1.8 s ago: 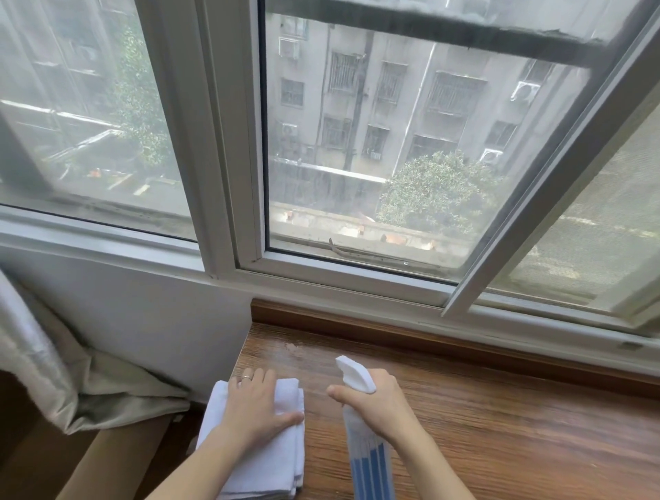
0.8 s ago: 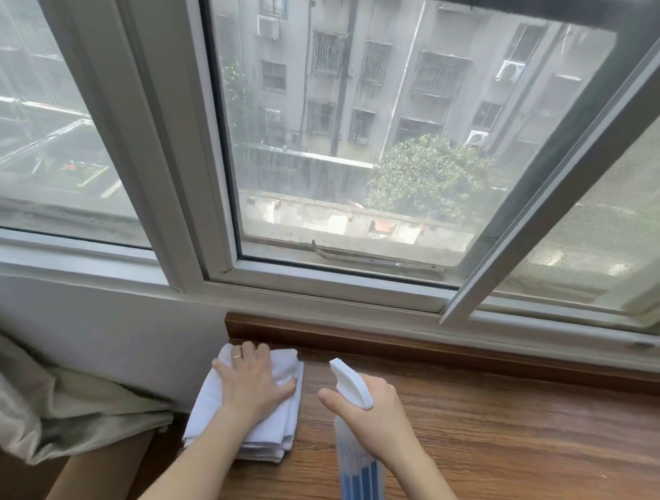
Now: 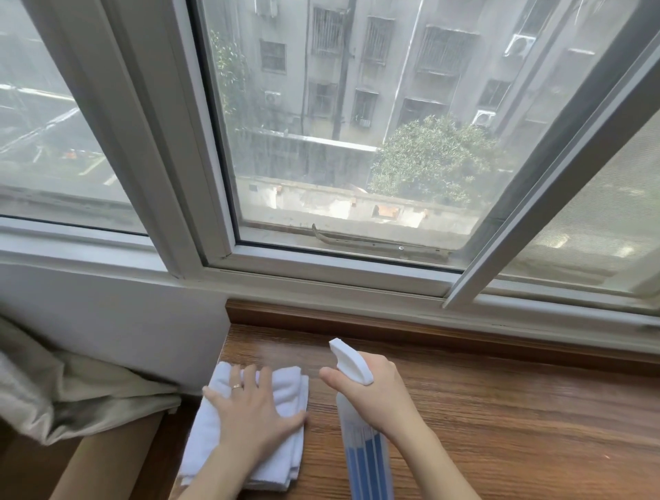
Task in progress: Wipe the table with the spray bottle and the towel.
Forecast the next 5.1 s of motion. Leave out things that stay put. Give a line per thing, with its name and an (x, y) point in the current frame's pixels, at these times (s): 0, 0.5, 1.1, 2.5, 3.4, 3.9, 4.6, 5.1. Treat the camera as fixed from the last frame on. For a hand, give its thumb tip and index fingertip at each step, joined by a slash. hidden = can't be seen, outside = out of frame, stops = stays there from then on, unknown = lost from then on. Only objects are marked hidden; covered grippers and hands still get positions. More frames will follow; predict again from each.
folded white towel: (247, 426) (259, 372) (247, 432) (232, 448) (251, 391) (226, 469) (231, 452) outside
spray bottle with blue liquid: (362, 425) (358, 424) (365, 431) outside outside outside outside outside
left hand: (306, 408)/(266, 373) (304, 349)/(271, 334) (299, 412)/(267, 397) (288, 456)/(254, 385) (294, 396)/(270, 350) (275, 482)/(254, 414) (276, 465)/(260, 405) outside/(246, 449)
right hand: (321, 368)/(353, 385) (319, 370)/(352, 387) (325, 373)/(350, 389) outside outside outside outside outside

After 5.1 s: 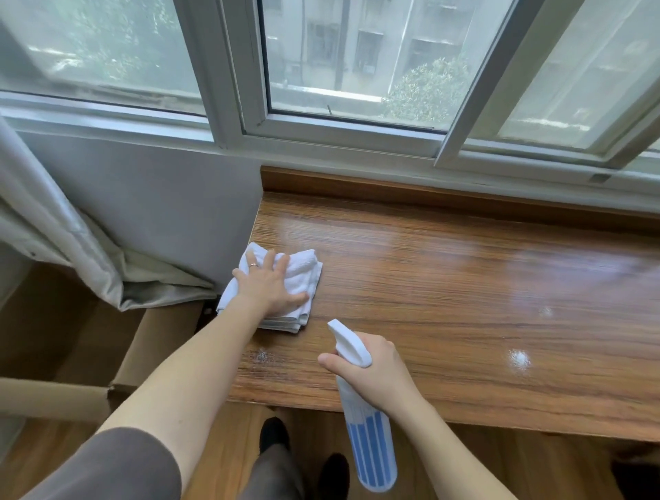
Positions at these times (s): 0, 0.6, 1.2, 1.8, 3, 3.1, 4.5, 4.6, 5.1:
folded white towel: (272, 289) (271, 284) (268, 290) (256, 397) (265, 395) (266, 393) (284, 350) (285, 335) (283, 348)
spray bottle with blue liquid: (364, 406) (329, 439) (341, 423) (351, 402) (361, 415) (361, 412) (403, 421) (408, 431) (417, 447)
left hand: (307, 292)/(287, 257) (304, 286)/(288, 251) (303, 292)/(287, 256) (297, 416)/(277, 365) (311, 418)/(280, 363) (310, 418)/(287, 361) (328, 333)/(298, 316) (329, 318)/(298, 301) (334, 348)/(307, 308)
right hand: (320, 352)/(350, 364) (279, 394)/(316, 399) (309, 367)/(329, 377) (318, 345)/(340, 361) (328, 356)/(348, 371) (329, 353)/(349, 368) (371, 360)/(387, 376) (374, 369)/(390, 383) (376, 386)/(400, 403)

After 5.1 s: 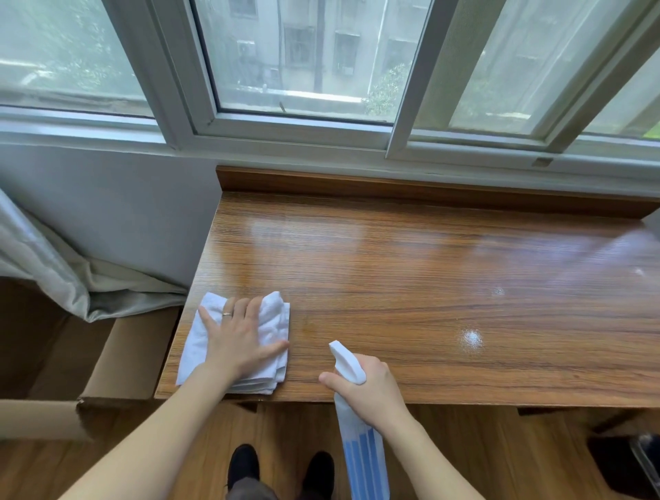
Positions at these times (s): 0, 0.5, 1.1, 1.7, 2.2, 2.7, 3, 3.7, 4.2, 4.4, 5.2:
folded white towel: (236, 343) (246, 376) (277, 316) (279, 368) (284, 369) (285, 335) (278, 356) (294, 284) (290, 309) (289, 308) (300, 240)
spray bottle with blue liquid: (359, 427) (366, 412) (373, 358) (384, 363) (401, 379) (400, 352) (383, 323) (384, 293) (391, 272) (386, 266) (386, 240)
left hand: (286, 339)/(262, 303) (301, 374)/(273, 339) (316, 301)/(292, 296) (327, 360)/(303, 341) (330, 354)/(305, 344) (327, 326)/(303, 315) (325, 359)/(308, 328) (332, 279)/(309, 271) (335, 310)/(316, 284) (335, 319)/(305, 284) (333, 226)/(310, 213)
right hand: (320, 372)/(344, 386) (330, 358)/(353, 375) (347, 304)/(372, 323) (354, 305)/(376, 323) (365, 324)/(384, 337) (367, 294)/(387, 311) (353, 269)/(376, 287) (352, 246)/(373, 264) (357, 229)/(377, 244) (351, 226)/(373, 239) (358, 206)/(376, 219)

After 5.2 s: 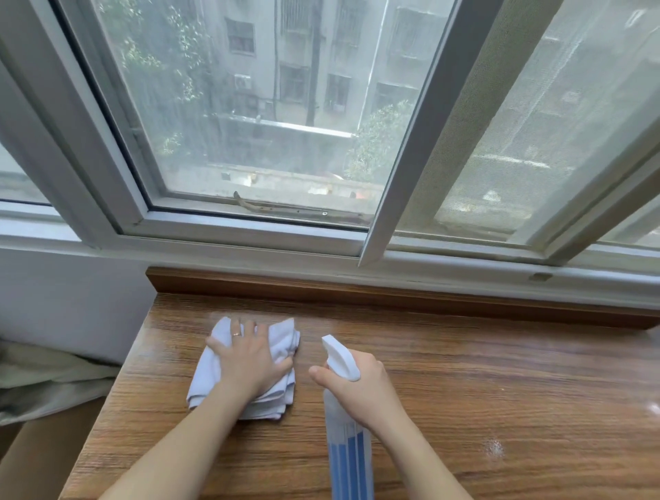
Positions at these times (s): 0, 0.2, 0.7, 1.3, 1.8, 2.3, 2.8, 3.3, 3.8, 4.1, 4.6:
folded white towel: (246, 368) (246, 366) (246, 423) (255, 343) (253, 411) (259, 339) (255, 390) (255, 389) (293, 349) (298, 343) (296, 383)
spray bottle with blue liquid: (348, 424) (351, 424) (349, 415) (361, 416) (361, 422) (365, 428) (382, 445) (386, 447) (394, 427) (402, 421) (394, 421)
left hand: (291, 350)/(264, 326) (290, 350)/(264, 329) (290, 412)/(268, 390) (296, 326)/(272, 309) (299, 406)/(273, 381) (296, 321)/(272, 309) (296, 382)/(275, 358) (297, 378)/(273, 360) (327, 334)/(313, 319) (335, 327)/(319, 311) (337, 371)/(321, 352)
right hand: (312, 367)/(337, 380) (315, 364)/(338, 378) (315, 360)/(340, 377) (328, 360)/(348, 375) (328, 355)/(347, 371) (332, 366)/(352, 382) (345, 370)/(373, 390) (350, 375)/(382, 393) (358, 368)/(383, 386) (366, 362)/(391, 379) (361, 358)/(382, 375)

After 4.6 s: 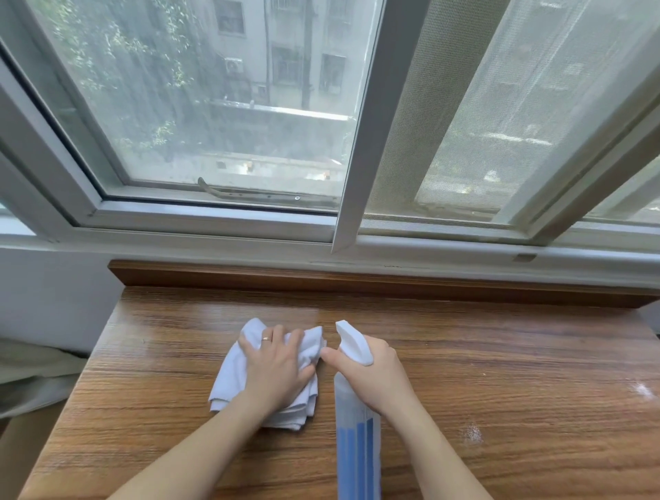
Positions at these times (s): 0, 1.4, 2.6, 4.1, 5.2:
folded white towel: (268, 375) (263, 426) (262, 453) (257, 469) outside
spray bottle with blue liquid: (357, 414) (373, 444) (375, 471) outside outside
left hand: (311, 361)/(296, 342) (311, 418)/(295, 394) (310, 437)/(292, 411) (309, 444)/(283, 429) outside
right hand: (324, 350)/(347, 367) (337, 369)/(358, 388) (337, 393)/(358, 408) outside outside

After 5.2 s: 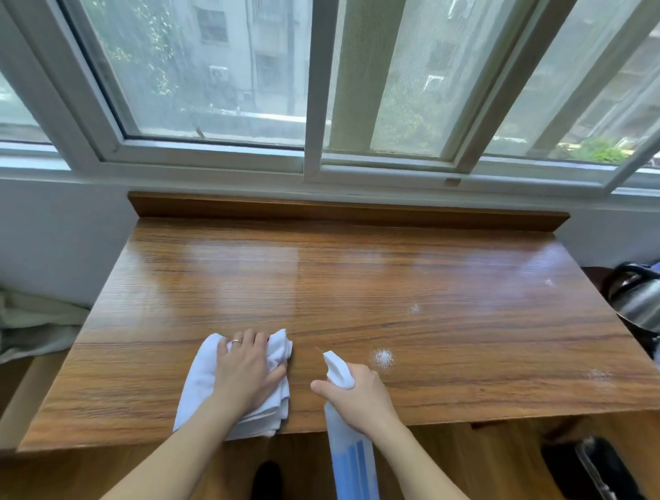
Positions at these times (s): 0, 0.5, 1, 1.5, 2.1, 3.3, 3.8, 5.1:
folded white towel: (235, 386) (244, 415) (277, 374) (286, 345) (286, 418) (299, 409) (301, 343) (303, 296)
spray bottle with blue liquid: (349, 434) (370, 440) (367, 401) (386, 406) (390, 413) (418, 415) (404, 356) (403, 309)
left hand: (279, 364)/(259, 353) (290, 396)/(273, 380) (320, 355)/(300, 344) (326, 333)/(304, 322) (337, 405)/(315, 387) (346, 400)/(328, 380) (339, 333)/(321, 322) (338, 283)/(320, 277)
right hand: (313, 378)/(339, 390) (329, 388)/(358, 398) (335, 353)/(359, 364) (357, 348)/(374, 361) (357, 355)/(374, 365) (378, 361)/(394, 367) (372, 306)/(390, 317) (373, 268)/(387, 279)

